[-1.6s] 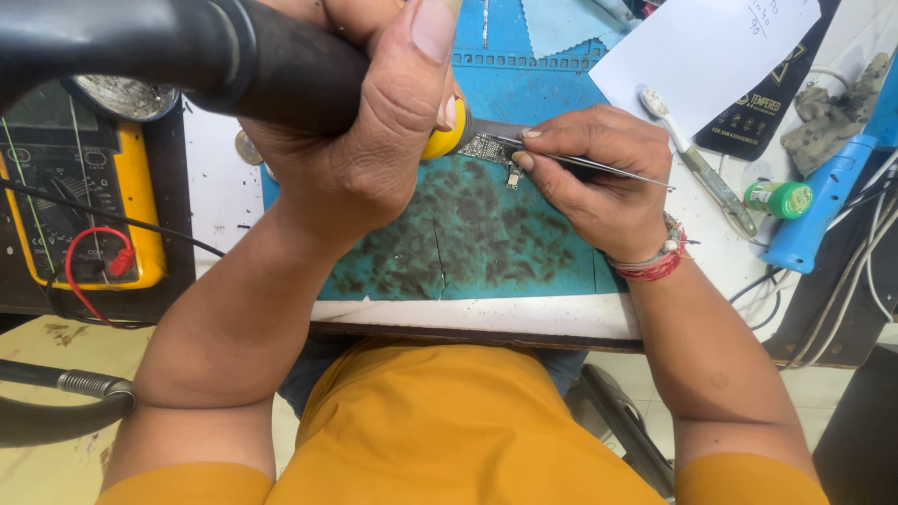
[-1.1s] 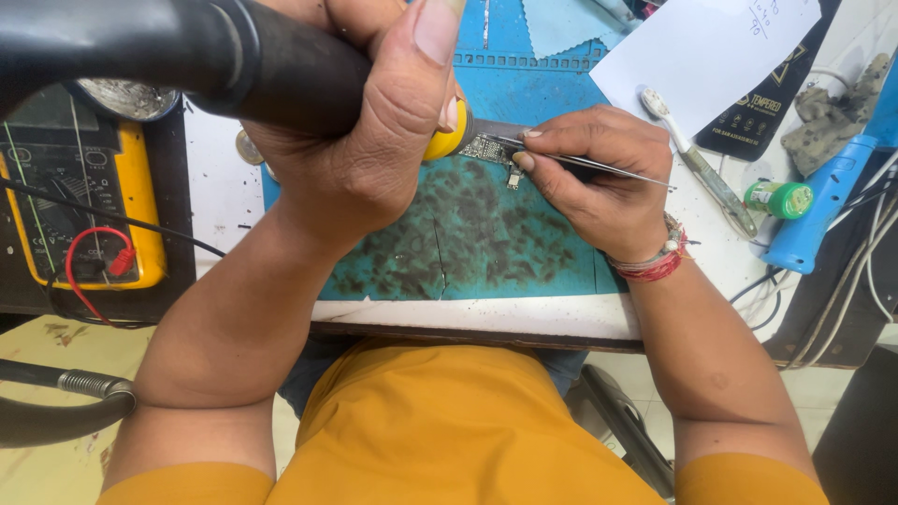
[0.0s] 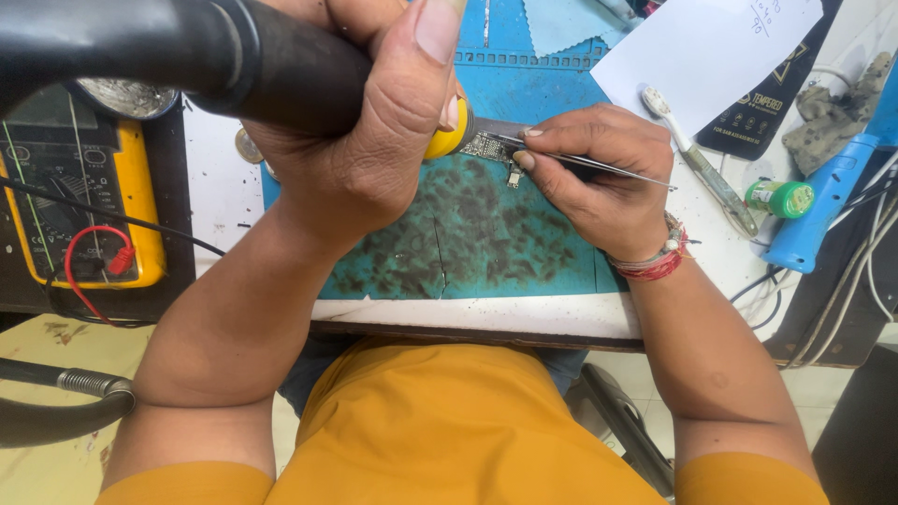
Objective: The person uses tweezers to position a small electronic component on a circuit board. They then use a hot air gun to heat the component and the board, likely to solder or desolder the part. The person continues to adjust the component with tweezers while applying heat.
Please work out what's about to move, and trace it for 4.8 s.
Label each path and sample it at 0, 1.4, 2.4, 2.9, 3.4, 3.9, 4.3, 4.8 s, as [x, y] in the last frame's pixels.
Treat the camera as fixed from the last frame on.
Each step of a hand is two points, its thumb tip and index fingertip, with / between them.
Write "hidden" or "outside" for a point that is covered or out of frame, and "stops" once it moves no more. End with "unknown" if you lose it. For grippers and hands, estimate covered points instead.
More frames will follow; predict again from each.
black and yellow hot air gun: [303, 76] [306, 77] [307, 79] [309, 78] [309, 77] [307, 78] [322, 89] [342, 102]
left hand: [442, 26]/[415, 81] [442, 29]/[420, 78] [442, 36]/[424, 79] [442, 36]/[424, 79] [442, 33]/[420, 82] [442, 32]/[420, 81] [455, 34]/[421, 97] [468, 50]/[435, 104]
right hand: [526, 157]/[533, 140] [527, 156]/[534, 138] [528, 154]/[536, 137] [526, 156]/[534, 135] [527, 154]/[536, 137] [528, 154]/[539, 134] [533, 150]/[544, 132] [538, 141]/[549, 129]

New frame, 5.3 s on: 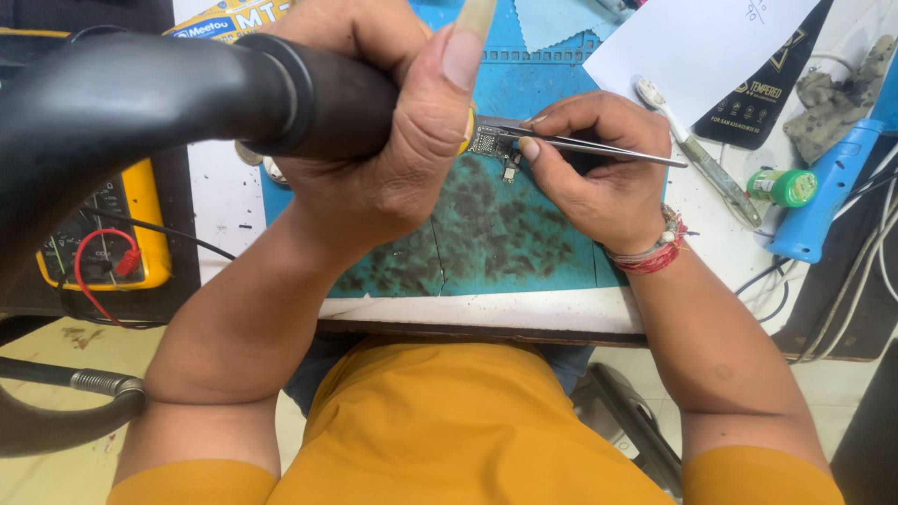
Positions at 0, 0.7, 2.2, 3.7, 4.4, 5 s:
black and yellow hot air gun: [335, 105] [319, 93] [311, 88] stops
left hand: [459, 49]/[427, 105] [450, 35]/[422, 96] stops

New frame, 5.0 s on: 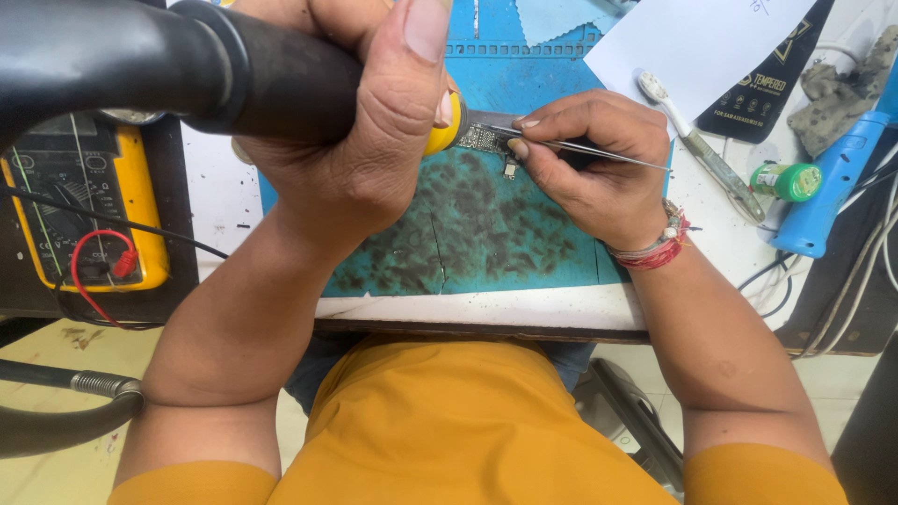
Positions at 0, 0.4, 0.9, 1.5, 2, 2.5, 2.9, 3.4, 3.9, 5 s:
black and yellow hot air gun: [290, 84] [288, 82] [289, 82] [294, 85] [294, 84] [312, 106] [323, 114] [330, 113] [323, 110] [308, 94]
left hand: [431, 22]/[415, 87] [430, 20]/[409, 85] [430, 25]/[418, 76] [430, 19]/[405, 89] [430, 22]/[404, 86] [446, 42]/[409, 103] [452, 49]/[419, 104] [452, 54]/[420, 107] [452, 50]/[419, 104] [439, 29]/[413, 91]

